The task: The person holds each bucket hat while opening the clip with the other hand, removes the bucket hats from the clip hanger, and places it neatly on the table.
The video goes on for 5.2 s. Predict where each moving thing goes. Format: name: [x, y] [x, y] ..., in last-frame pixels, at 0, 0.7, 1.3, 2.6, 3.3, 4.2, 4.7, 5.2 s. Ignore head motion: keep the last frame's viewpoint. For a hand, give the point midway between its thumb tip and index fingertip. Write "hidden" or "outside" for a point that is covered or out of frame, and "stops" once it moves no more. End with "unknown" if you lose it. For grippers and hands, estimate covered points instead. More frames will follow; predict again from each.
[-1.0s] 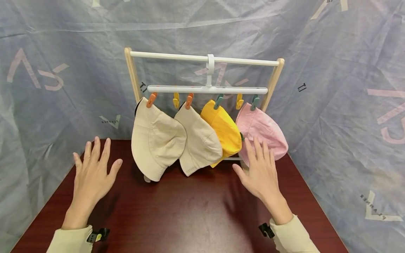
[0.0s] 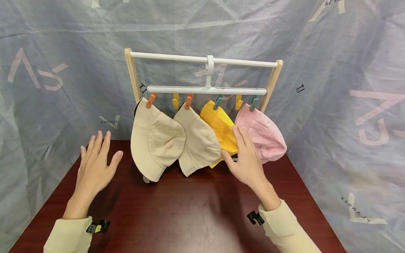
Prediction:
left hand: [114, 142] [118, 134] [121, 128] [129, 121] unknown
right hand: [228, 138] [218, 132] [206, 127] [179, 118] [167, 112] [160, 107] [159, 106] [156, 104]

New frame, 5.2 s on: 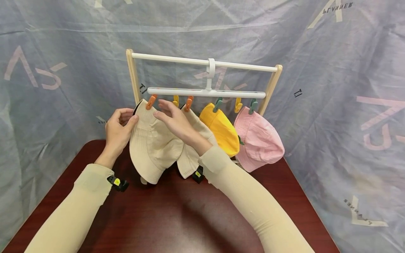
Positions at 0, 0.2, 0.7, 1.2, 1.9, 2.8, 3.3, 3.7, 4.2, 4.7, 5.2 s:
cream bucket hat with black lining: [154, 141] [154, 141] [153, 142] [154, 143] [153, 143] [152, 147] [150, 147] [148, 148] [144, 149] [141, 150] [140, 151]
left hand: [135, 112] [135, 112] [134, 114] [134, 115] [134, 116] [132, 119] [133, 121] [132, 121] [127, 123] [122, 125] [119, 127]
right hand: [156, 106] [155, 104] [154, 101] stops

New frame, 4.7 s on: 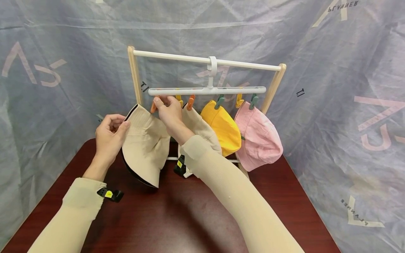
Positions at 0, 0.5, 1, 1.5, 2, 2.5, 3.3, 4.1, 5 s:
cream bucket hat with black lining: [146, 145] [144, 145] [142, 146] [141, 146] [141, 145] [140, 145] [138, 145] stops
orange hanger clip: [154, 106] [154, 106] [154, 106] [154, 105] [154, 104] [154, 102] [153, 90] stops
left hand: [127, 120] [123, 121] [120, 122] [119, 122] [118, 122] [118, 122] [114, 122] [111, 120] [108, 119]
right hand: [155, 97] [154, 96] [154, 96] [154, 96] [154, 96] [155, 96] [163, 103] [171, 124] [173, 147]

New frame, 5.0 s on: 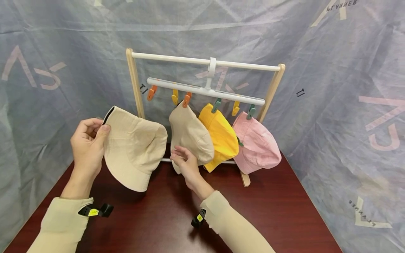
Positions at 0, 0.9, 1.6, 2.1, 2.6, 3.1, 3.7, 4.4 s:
cream bucket hat with black lining: [134, 148] [133, 149] [132, 149] [132, 149] [129, 151] [126, 152] [121, 156] [114, 163]
left hand: [107, 123] [104, 124] [103, 124] [100, 125] [95, 128] [88, 131] [78, 139] [66, 154]
right hand: [173, 151] [165, 163] [159, 164] [159, 164] [159, 164] [161, 162] [159, 161] [153, 162]

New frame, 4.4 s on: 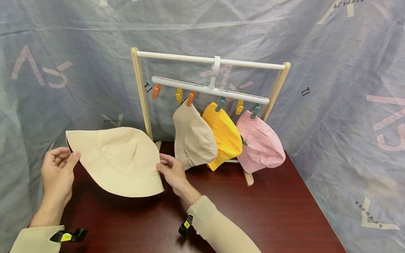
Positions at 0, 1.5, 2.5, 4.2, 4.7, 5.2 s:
cream bucket hat with black lining: [119, 160] [114, 175] [108, 183] [106, 186] [118, 189] [118, 189]
left hand: [73, 151] [67, 174] [62, 183] [59, 191] unknown
right hand: [157, 160] [144, 169] [138, 176] [136, 175] [141, 175] [151, 168]

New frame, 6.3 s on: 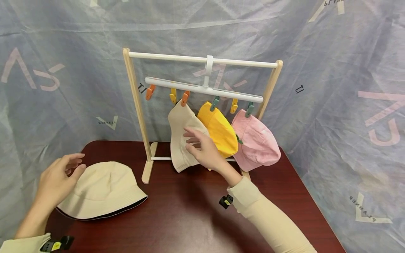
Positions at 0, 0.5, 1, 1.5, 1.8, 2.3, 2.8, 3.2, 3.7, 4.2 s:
left hand: [84, 161] [100, 148] [119, 135] [137, 128] [145, 125] [155, 117] [165, 114] [168, 112] [171, 109] [174, 109]
right hand: [184, 138] [193, 130] [198, 124] [200, 119] [200, 117] [201, 113] [202, 111] stops

